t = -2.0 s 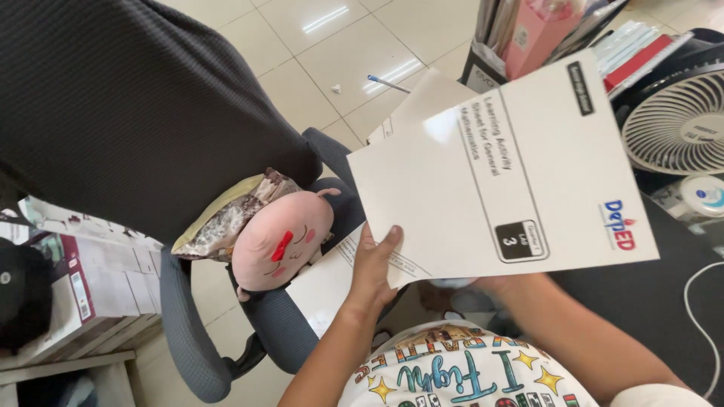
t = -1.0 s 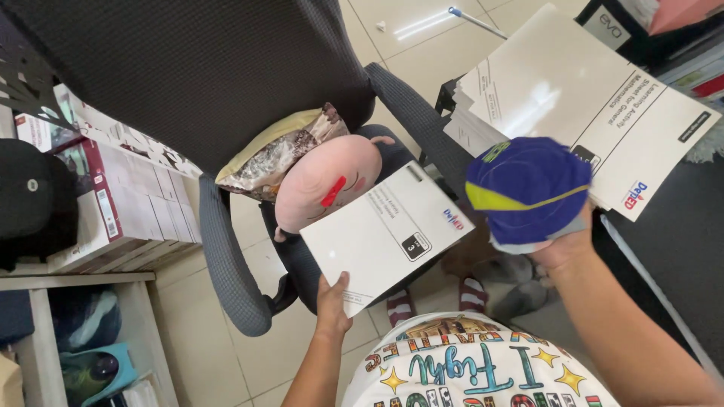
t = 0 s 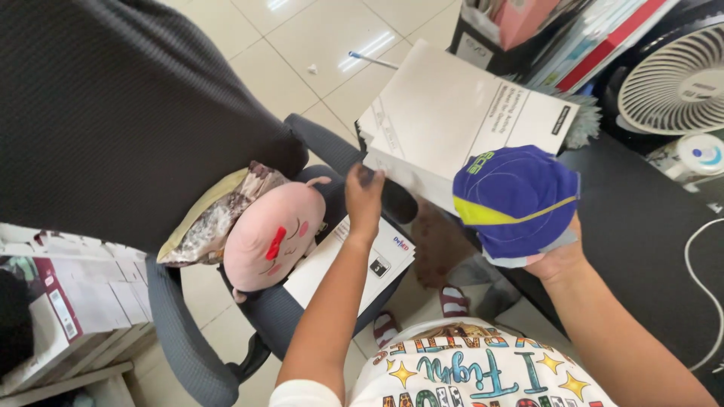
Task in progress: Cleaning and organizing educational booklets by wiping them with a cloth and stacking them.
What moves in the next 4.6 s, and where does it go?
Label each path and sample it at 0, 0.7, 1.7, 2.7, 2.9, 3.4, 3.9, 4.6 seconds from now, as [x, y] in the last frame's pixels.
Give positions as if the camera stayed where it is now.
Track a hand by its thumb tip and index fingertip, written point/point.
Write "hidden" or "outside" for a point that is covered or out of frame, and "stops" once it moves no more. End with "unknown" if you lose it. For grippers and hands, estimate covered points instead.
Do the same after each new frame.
blue and grey round cloth: [516, 203] [514, 151] [447, 152] [435, 267] [384, 134] [436, 260] [415, 251] [458, 218]
white mathematics booklet: [466, 122] [506, 162] [515, 182] [409, 184] [429, 207] [366, 221] [340, 227] [354, 265]
left hand: [380, 174]/[361, 165] [417, 188]/[429, 193] [459, 239]/[451, 205] [361, 256]/[339, 227] [370, 273]/[351, 241] [337, 280]/[309, 252] [334, 278]/[312, 257] [347, 296]/[318, 292]
right hand: [554, 170]/[515, 159] [504, 163]/[513, 132] [439, 186]/[447, 146] [436, 170]/[388, 187] [426, 180]/[381, 194] [422, 174]/[391, 181] [415, 217]/[390, 235] [479, 202]/[458, 205]

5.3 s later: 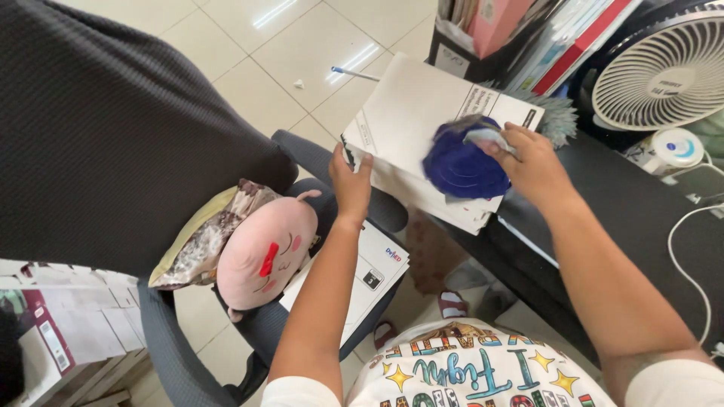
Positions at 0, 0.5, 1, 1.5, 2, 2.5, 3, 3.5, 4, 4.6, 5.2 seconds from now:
blue and grey round cloth: [468, 158] [457, 151] [503, 131] [508, 122] [500, 118] [528, 127] [541, 125] [580, 118] [557, 149] [527, 192] [533, 132]
pair of white mathematics booklets: [432, 127] [432, 127] [460, 135] [482, 172] [491, 175] [484, 170] [482, 153] [478, 160] [491, 135] [448, 162] [355, 125]
left hand: [368, 155]/[339, 143] [363, 141]/[343, 143] [383, 178]/[364, 166] [441, 243]/[424, 219] [448, 250]/[431, 217] [439, 242]/[417, 213] [427, 207]/[385, 177] [394, 208]/[370, 198] [418, 210]/[391, 189] [393, 218]/[363, 197] [339, 211]/[300, 187]
right hand: [487, 152]/[492, 136] [427, 197]/[430, 156] [463, 162]/[476, 135] [469, 144]/[478, 110] [458, 138]/[466, 107] [485, 160]/[493, 126] [537, 138]/[542, 105] [577, 125]/[574, 92] [463, 176]/[447, 158] [529, 112]/[475, 105] [528, 100]/[545, 74]

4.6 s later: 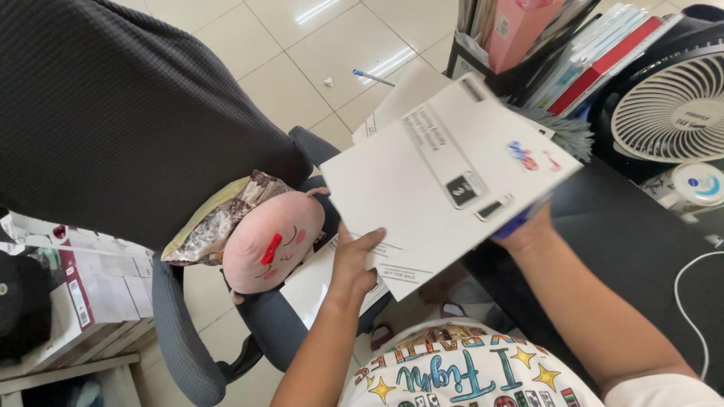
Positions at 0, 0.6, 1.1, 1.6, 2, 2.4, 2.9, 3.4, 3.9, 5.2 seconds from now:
blue and grey round cloth: [518, 220] [537, 159] [513, 168] [513, 168] [513, 168] [513, 168] [513, 168] [504, 144] [522, 139] [442, 183]
pair of white mathematics booklets: [443, 183] [353, 140] [417, 132] [428, 159] [368, 185] [324, 261] [340, 275] stops
bunch of white mathematics booklets: [405, 93] [405, 93] [405, 93] [405, 93] [405, 93] [405, 93] [405, 93] [405, 93] [441, 141] [496, 175]
left hand: [387, 231]/[362, 207] [333, 219]/[299, 193] [362, 200]/[349, 177] [350, 179]/[317, 159] [312, 221]/[290, 212] [307, 309]/[286, 305] [320, 315]/[286, 311] [360, 182]/[341, 163] [359, 175]/[349, 169] [429, 243]/[419, 225]
right hand: [526, 142]/[476, 129] [533, 128]/[555, 102] [519, 124]/[524, 90] [498, 148]/[499, 130] [441, 172]/[439, 159] [385, 236]/[383, 225] [396, 259]/[403, 237] [480, 173]/[502, 134] [519, 154]/[541, 112] [429, 215]/[429, 180]

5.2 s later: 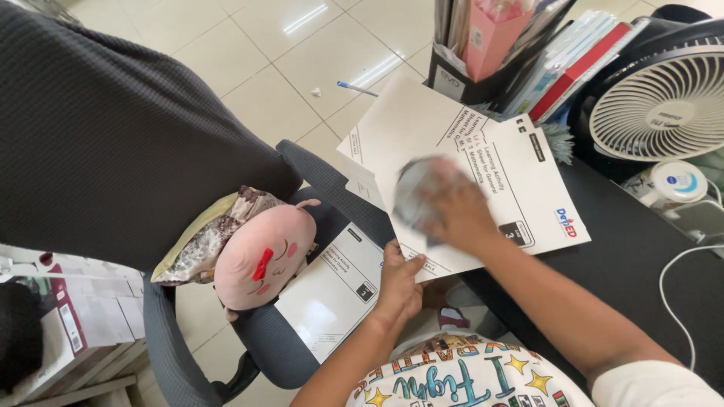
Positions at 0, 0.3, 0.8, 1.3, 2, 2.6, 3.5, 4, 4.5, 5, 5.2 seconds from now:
blue and grey round cloth: [432, 194] [523, 153] [503, 139] [492, 149] [517, 169] [415, 177] [475, 170] [538, 166] [619, 152] [511, 127] [475, 119]
bunch of white mathematics booklets: [481, 192] [471, 200] [480, 204] [467, 198] [471, 210] [482, 217] [484, 216] [480, 216] [494, 191] [469, 194] [518, 214]
left hand: [424, 254]/[413, 237] [424, 261]/[407, 234] [438, 274]/[414, 228] [429, 268]/[404, 226] [428, 256]/[409, 228] [439, 269]/[420, 237] [430, 262]/[412, 233] [426, 257]/[407, 226] [413, 236]/[399, 212] [398, 233]/[379, 213] [424, 251]/[403, 222]
right hand: [423, 226]/[421, 190] [487, 180]/[502, 146] [468, 161]/[487, 128] [462, 185]/[468, 147] [474, 197]/[488, 162] [403, 210]/[396, 174] [457, 204]/[459, 169] [520, 196]/[547, 157] [660, 160]/[613, 108] [542, 167]/[492, 150] [516, 178]/[466, 168]

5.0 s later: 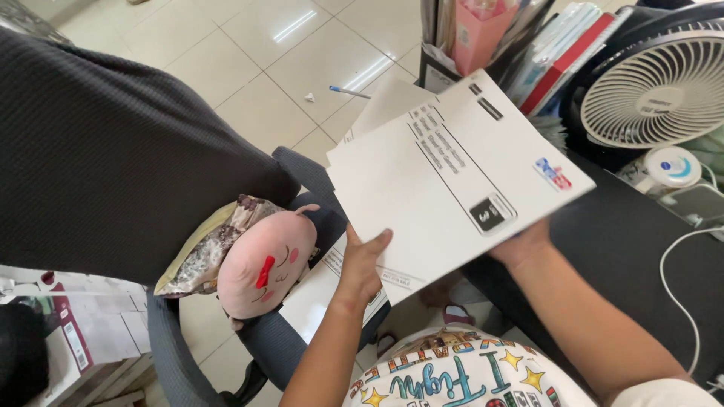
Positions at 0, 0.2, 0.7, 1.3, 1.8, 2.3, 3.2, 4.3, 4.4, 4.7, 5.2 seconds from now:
blue and grey round cloth: [489, 118] [455, 112] [483, 123] [514, 135] [492, 155] [473, 172] stops
bunch of white mathematics booklets: [455, 187] [504, 203] [475, 194] [356, 162] [405, 140] [459, 114] [447, 128] [353, 289] [355, 296] [342, 294] [350, 299]
left hand: [390, 231]/[371, 213] [416, 247]/[395, 220] [399, 245]/[372, 222] [336, 226]/[300, 211] [373, 231]/[351, 213] [363, 192]/[311, 153] [373, 172]/[354, 154] [311, 304]/[303, 275] [312, 305]/[309, 277] [306, 295]/[309, 274] [322, 310]/[312, 296]
right hand: [524, 156]/[475, 143] [499, 169]/[451, 162] [474, 171]/[432, 164] [519, 153]/[494, 129] [446, 176]/[437, 144] [494, 151]/[502, 102] [471, 150]/[475, 127] [385, 324]/[382, 327] [382, 331]/[380, 336] [372, 318]/[373, 324] [366, 300]/[373, 300]

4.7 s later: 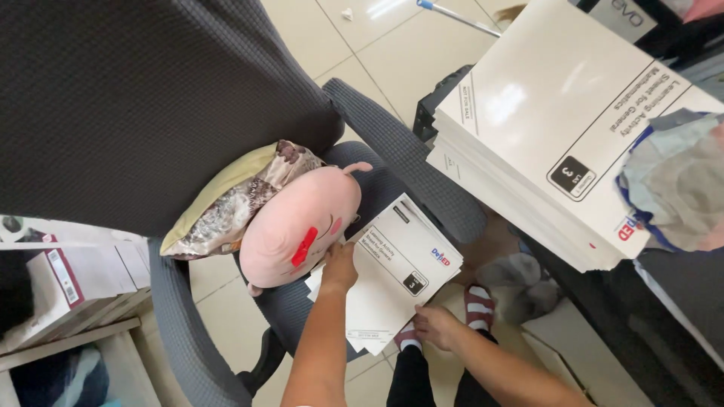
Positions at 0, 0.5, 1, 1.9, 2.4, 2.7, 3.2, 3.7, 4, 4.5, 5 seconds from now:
blue and grey round cloth: [679, 181] [679, 181] [679, 181] [679, 181] [679, 181] [679, 181] [679, 181] [679, 181] [679, 181] [715, 184] [637, 191]
bunch of white mathematics booklets: [387, 274] [397, 282] [396, 254] [396, 248] [396, 242] [402, 239] [403, 264] [407, 260] [428, 292] stops
white mathematics booklet: [571, 119] [571, 119] [571, 119] [571, 119] [571, 119] [571, 119] [571, 119] [571, 119] [571, 119] [571, 119] [679, 195]
left hand: [347, 269]/[352, 245] [363, 289]/[351, 270] [360, 279]/[341, 267] [343, 255]/[340, 239] [358, 260]/[345, 240] [370, 254]/[354, 244] [394, 237]/[368, 209] [415, 262]/[392, 232] [465, 224]/[443, 192] [577, 225]/[563, 173] [592, 279]/[607, 237]
right hand: [417, 306]/[414, 310] [418, 288]/[422, 286] [432, 249]/[433, 232] [447, 213]/[440, 193] [445, 205]/[434, 203] [436, 238]/[438, 209] [446, 242]/[443, 236] [444, 241]/[440, 241] [517, 251]/[511, 228] [665, 221]/[695, 168] [604, 202]/[593, 173]

